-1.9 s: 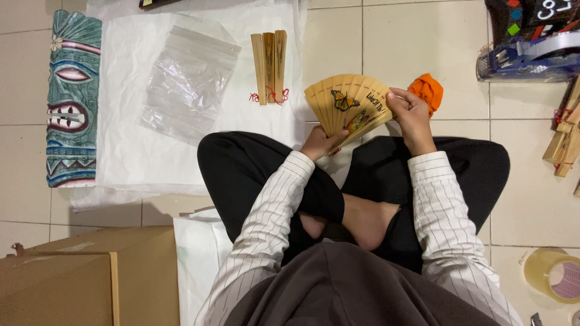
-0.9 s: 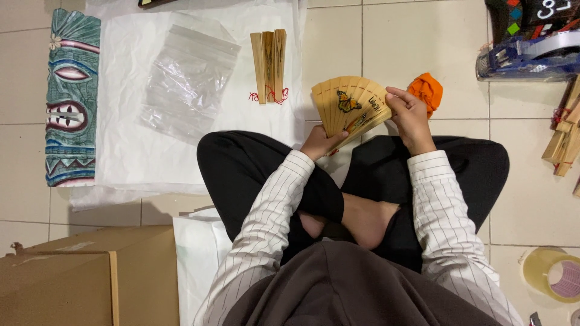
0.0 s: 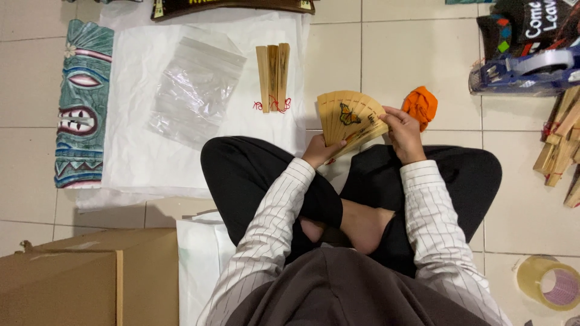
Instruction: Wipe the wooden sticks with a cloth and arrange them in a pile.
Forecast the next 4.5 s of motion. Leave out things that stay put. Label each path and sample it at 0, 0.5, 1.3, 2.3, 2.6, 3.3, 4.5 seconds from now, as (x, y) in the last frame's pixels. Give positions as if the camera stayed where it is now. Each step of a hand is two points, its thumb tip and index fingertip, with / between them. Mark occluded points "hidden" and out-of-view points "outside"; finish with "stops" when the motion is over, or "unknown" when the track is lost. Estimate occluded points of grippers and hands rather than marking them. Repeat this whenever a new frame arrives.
wooden folding fan with butterfly design: (350, 120) (342, 119) (338, 128) stops
left hand: (346, 140)/(341, 138) (343, 137)/(333, 131) (337, 144)/(329, 141) (340, 148)/(332, 140) stops
right hand: (380, 117)/(383, 107) (368, 118)/(369, 112) (363, 128)/(365, 121) (365, 132)/(364, 127) (366, 132)/(366, 126) (366, 122)/(365, 117) (362, 121)/(364, 122)

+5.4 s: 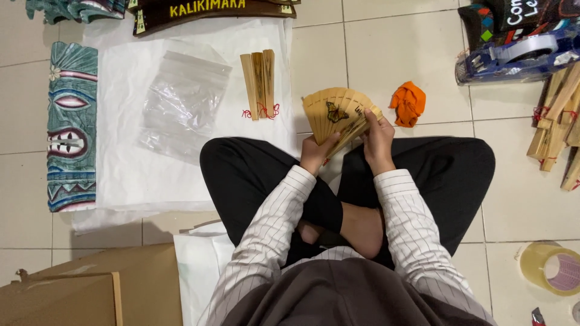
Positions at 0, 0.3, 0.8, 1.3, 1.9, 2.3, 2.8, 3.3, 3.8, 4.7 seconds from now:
right hand: (365, 106)/(363, 114) (362, 103)/(362, 108) (356, 107)/(374, 100) (361, 113)/(372, 101) (357, 114)/(370, 103) (359, 114)/(373, 105) (360, 107)/(361, 105) (353, 114)/(370, 104) (360, 118)/(372, 103) (367, 110)/(362, 102)

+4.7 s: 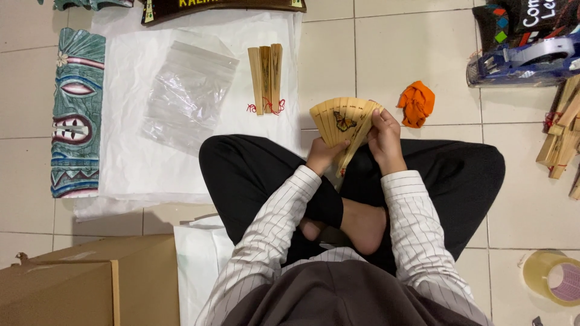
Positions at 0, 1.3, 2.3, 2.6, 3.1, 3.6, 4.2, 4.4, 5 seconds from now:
right hand: (376, 109)/(371, 101) (355, 115)/(373, 101) (356, 114)/(362, 108) (348, 118)/(362, 109) (353, 118)/(361, 109) (354, 117)/(357, 114) (365, 109)/(355, 110) (368, 109)/(356, 109) (360, 112)/(353, 109)

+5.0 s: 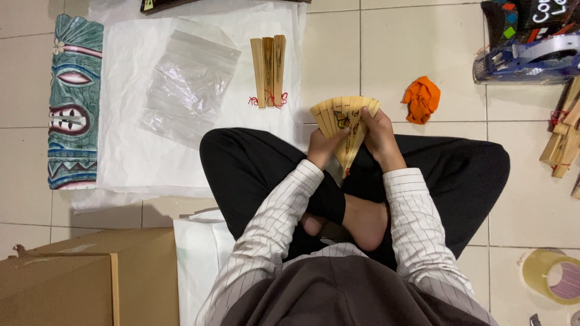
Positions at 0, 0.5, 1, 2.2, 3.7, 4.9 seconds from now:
right hand: (363, 106)/(356, 103) (363, 108)/(356, 105) (360, 109)/(352, 108) (358, 112)/(363, 108) (354, 116)/(378, 104) (348, 116)/(359, 111)

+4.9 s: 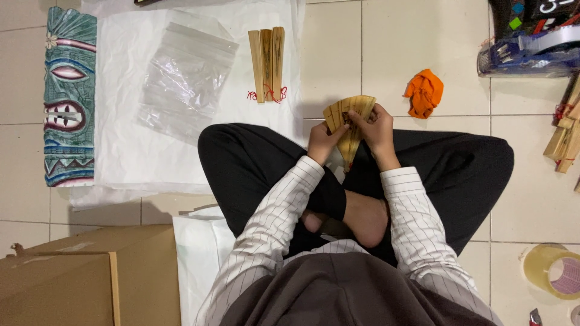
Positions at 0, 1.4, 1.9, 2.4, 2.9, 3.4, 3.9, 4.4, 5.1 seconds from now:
right hand: (348, 110)/(359, 105) (346, 112)/(357, 108) (350, 109)/(354, 106) (343, 113)/(353, 109) (350, 111)/(357, 109) (362, 105)/(364, 105) (348, 111)/(363, 104) stops

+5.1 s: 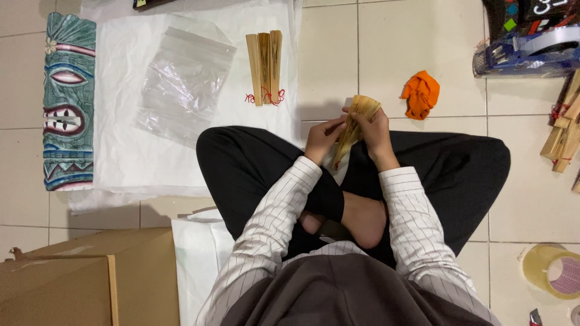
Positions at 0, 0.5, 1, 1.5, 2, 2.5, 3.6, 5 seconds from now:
wooden folding fan with butterfly design: (355, 123) (356, 126) (359, 119) (347, 114) (355, 106) (368, 121) (365, 122) (336, 109)
crumpled orange cloth: (420, 94) (420, 94) (420, 94) (420, 94) (420, 94) (420, 94) (420, 94) (387, 93)
left hand: (347, 123)/(345, 118) (349, 126)/(348, 120) (358, 129)/(352, 121) (350, 120)/(344, 115) (356, 126)/(340, 109) (362, 140)/(359, 121) (367, 138)/(362, 145) (330, 110)/(342, 110)
right hand: (346, 110)/(354, 104) (340, 115)/(347, 101) (351, 113)/(352, 94) (348, 111)/(352, 100) (353, 109)/(362, 98) (389, 113)/(372, 89) (362, 109)/(350, 110) (385, 102)/(400, 68)

